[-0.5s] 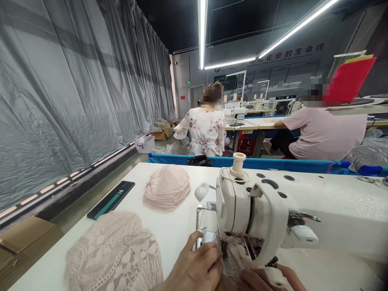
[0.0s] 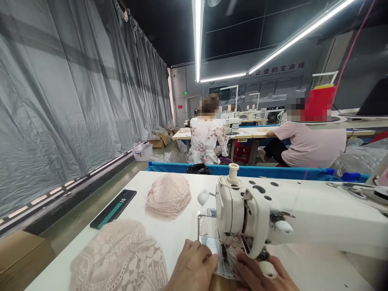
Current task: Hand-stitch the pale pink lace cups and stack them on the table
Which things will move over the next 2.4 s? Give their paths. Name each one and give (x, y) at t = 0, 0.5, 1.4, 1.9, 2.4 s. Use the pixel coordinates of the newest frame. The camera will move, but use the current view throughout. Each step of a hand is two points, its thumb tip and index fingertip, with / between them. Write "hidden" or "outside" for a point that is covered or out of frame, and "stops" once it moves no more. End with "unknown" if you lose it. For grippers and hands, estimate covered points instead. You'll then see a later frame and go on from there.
pale pink lace cup with sheer lining: (233, 263) outside hidden hidden hidden
left hand: (218, 266)/(214, 265) outside unknown

